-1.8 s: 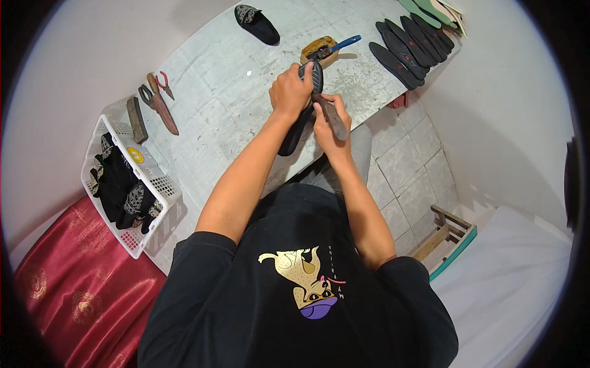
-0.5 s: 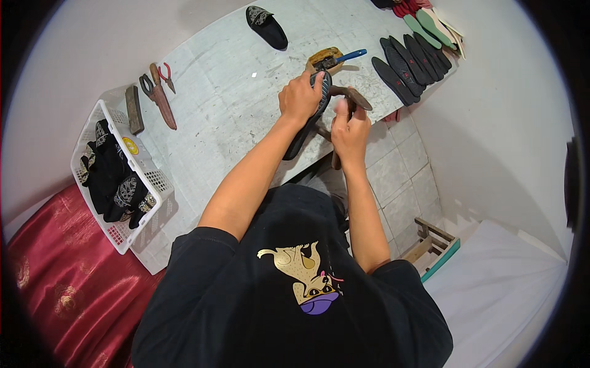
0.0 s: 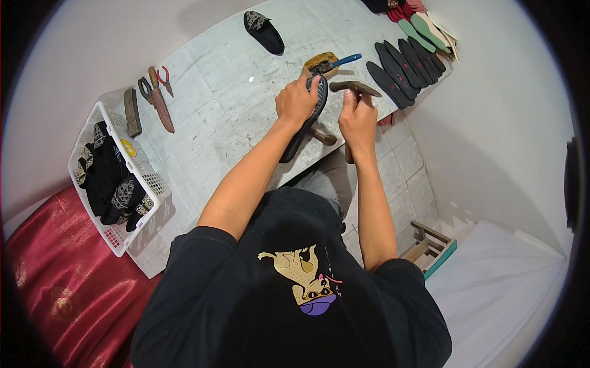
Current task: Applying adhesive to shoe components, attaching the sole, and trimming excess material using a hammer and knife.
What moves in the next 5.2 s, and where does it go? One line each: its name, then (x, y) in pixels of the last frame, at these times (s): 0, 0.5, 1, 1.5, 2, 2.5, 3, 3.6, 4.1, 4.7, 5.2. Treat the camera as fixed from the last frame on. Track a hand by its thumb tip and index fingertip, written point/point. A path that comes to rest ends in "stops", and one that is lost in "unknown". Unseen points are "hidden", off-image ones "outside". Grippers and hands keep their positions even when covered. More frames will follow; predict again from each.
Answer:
black shoe with ribbed rubber sole: (308, 120) (307, 120) (301, 126) (302, 115) (299, 117) (307, 107) (312, 103) (313, 102) (318, 94) (317, 92) (321, 88)
cobbler's hammer: (354, 92) (348, 78) (346, 77) (342, 108) (334, 111) (343, 113) (335, 112) (331, 111) (331, 114) (336, 109) (327, 114)
left hand: (319, 78)/(306, 85) (317, 77)/(307, 85) (322, 98)/(317, 76) (311, 122)/(315, 78) (308, 102)/(302, 76) (321, 82)/(316, 76) (327, 79)/(323, 76) (318, 88)/(315, 96) (325, 80)/(320, 88) (314, 88)/(313, 97) (319, 83)/(316, 90)
right hand: (347, 92)/(346, 94) (337, 81)/(339, 82) (338, 80)/(341, 84) (337, 108)/(337, 105) (323, 112)/(330, 107) (331, 115)/(335, 111) (323, 111)/(326, 110) (320, 110)/(322, 108) (321, 113)/(323, 110) (322, 108)/(323, 107) (317, 114)/(320, 111)

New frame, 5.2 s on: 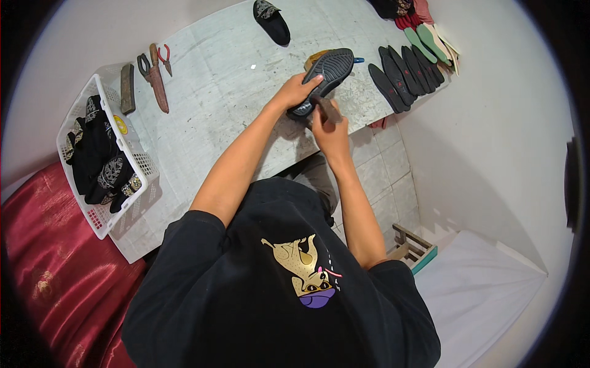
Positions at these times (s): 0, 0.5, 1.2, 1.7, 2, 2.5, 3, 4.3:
cobbler's hammer: (327, 109) (330, 106) (318, 119) (322, 119) (320, 119) (318, 115) (317, 113) (315, 96)
left hand: (321, 78)/(316, 85) (316, 78)/(317, 88) (321, 79)/(320, 84) (330, 78)/(319, 87) (327, 75)/(322, 90) (301, 109)/(295, 85) (319, 101)/(309, 79) (315, 96)/(307, 79)
right hand: (318, 107)/(321, 105) (320, 105)/(321, 102) (310, 116)/(312, 112) (308, 116)/(315, 111) (307, 117)/(314, 113) (309, 113)/(312, 111) (308, 114)/(316, 106) (303, 99)/(310, 99)

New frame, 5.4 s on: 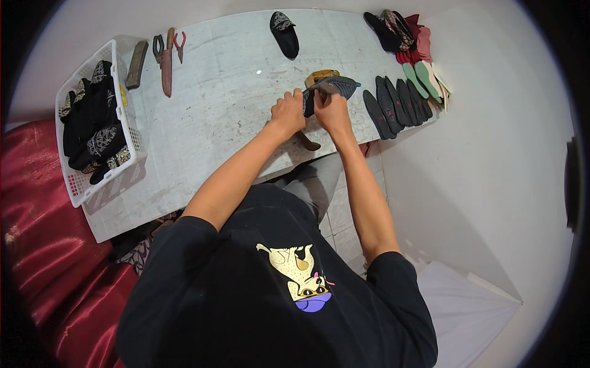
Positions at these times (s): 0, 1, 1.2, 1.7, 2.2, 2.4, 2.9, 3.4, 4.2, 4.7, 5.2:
black shoe with ribbed rubber sole: (324, 90) (311, 95) (309, 95) (296, 107) (300, 107) (297, 111) (295, 114) (294, 113) (288, 116) (286, 114) (298, 109)
cobbler's hammer: (325, 89) (307, 96) (315, 79) (331, 86) (320, 98) (318, 93) (326, 91) (328, 92) (339, 82) (348, 92) (340, 94)
left hand: (303, 119)/(295, 96) (312, 108)/(301, 91) (310, 109)/(299, 97) (304, 111)/(290, 102) (310, 109)/(297, 90) (312, 105)/(302, 90) (316, 107)/(297, 92) (312, 109)/(298, 87) (314, 99)/(303, 91) (313, 99)/(301, 91) (321, 100)/(309, 83)
right hand: (317, 91)/(321, 92) (307, 100)/(312, 94) (317, 90)/(318, 87) (326, 91)/(318, 88) (320, 106)/(315, 100) (322, 101)/(320, 98) (328, 97)/(324, 93) (325, 98)/(322, 94) (338, 87)/(330, 90) (343, 96)/(334, 97) (338, 98)/(331, 94)

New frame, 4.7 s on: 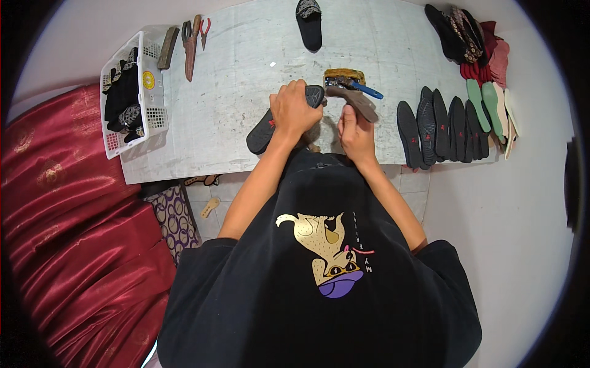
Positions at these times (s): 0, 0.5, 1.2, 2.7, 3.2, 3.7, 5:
black shoe with ribbed rubber sole: (281, 117) (289, 115) (294, 117) (289, 117) (300, 113) (298, 109) (313, 97)
cobbler's hammer: (353, 103) (338, 105) (331, 123) (315, 135) (314, 142) (310, 134) (309, 124)
left hand: (318, 104)/(305, 92) (319, 108)/(310, 86) (313, 92)/(320, 83) (305, 98)/(303, 101) (321, 93)/(318, 95) (314, 91)/(311, 99) (331, 87)/(331, 88)
right hand: (342, 108)/(336, 107) (332, 110)/(328, 103) (321, 123)/(320, 113) (307, 134)/(309, 125) (305, 136)/(310, 127) (301, 133)/(307, 126) (303, 123)/(308, 122)

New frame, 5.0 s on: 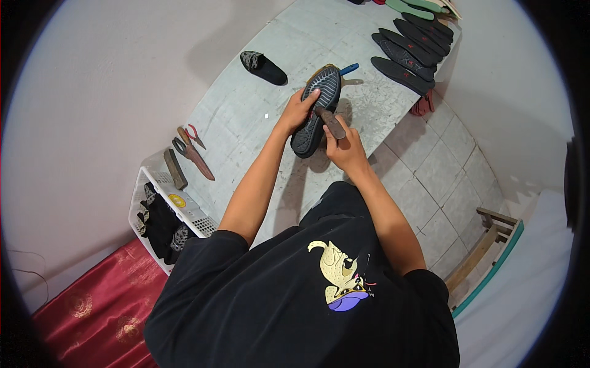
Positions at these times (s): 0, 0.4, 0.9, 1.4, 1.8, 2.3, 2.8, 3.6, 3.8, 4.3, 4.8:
cobbler's hammer: (331, 123) (335, 122) (331, 124) (334, 121) (333, 121) (336, 123) (334, 139) (325, 142) (326, 144) (329, 147) (318, 151)
left hand: (319, 90)/(320, 94) (319, 142)/(295, 108) (319, 145)/(304, 114) (320, 140)/(308, 111) (320, 140)/(305, 108) (314, 90)/(319, 91) (322, 89)/(320, 92) (321, 149)/(297, 126) (321, 140)/(296, 126) (326, 136)/(302, 123) (319, 138)/(303, 124)
right hand: (326, 125)/(328, 123) (327, 125)/(328, 122) (324, 129)/(326, 125) (324, 126)/(324, 123) (328, 129)/(322, 121) (330, 128)/(325, 122) (326, 142)/(324, 137) (320, 149)/(327, 146) (322, 151)/(322, 146) (322, 154)/(323, 149) (321, 159)/(319, 147)

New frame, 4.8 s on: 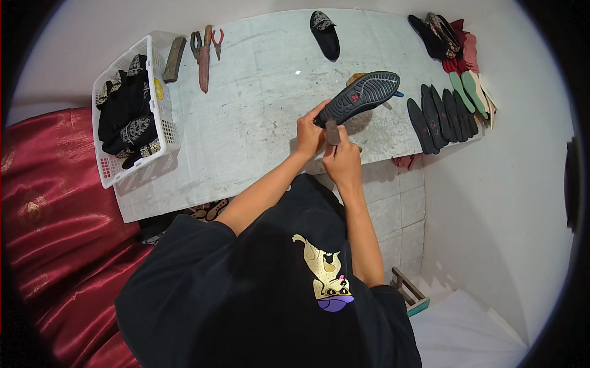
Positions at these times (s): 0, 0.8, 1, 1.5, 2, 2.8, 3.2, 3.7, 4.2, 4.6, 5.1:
black shoe with ribbed rubber sole: (358, 98) (360, 99) (363, 95) (361, 93) (344, 102) (348, 97) (352, 99) (349, 103) (349, 104) (335, 110) (337, 109)
cobbler's hammer: (332, 132) (346, 116) (348, 112) (353, 101) (356, 96) (363, 82) (379, 79) (386, 79) (377, 81) (372, 85) (368, 97)
left hand: (334, 122)/(330, 102) (343, 120)/(330, 95) (343, 119)/(337, 96) (347, 119)/(337, 103) (326, 134)/(323, 111) (354, 106)/(347, 87) (357, 115)/(347, 84) (356, 118)/(355, 78) stops
right hand: (330, 140)/(334, 130) (341, 122)/(344, 122) (344, 117)/(345, 115) (350, 104)/(350, 103) (352, 99)/(353, 102) (361, 89)/(363, 94) (374, 85)/(374, 86) (381, 81)/(377, 82) (371, 86)/(372, 89) (370, 86)/(369, 89) (360, 101)/(363, 104)

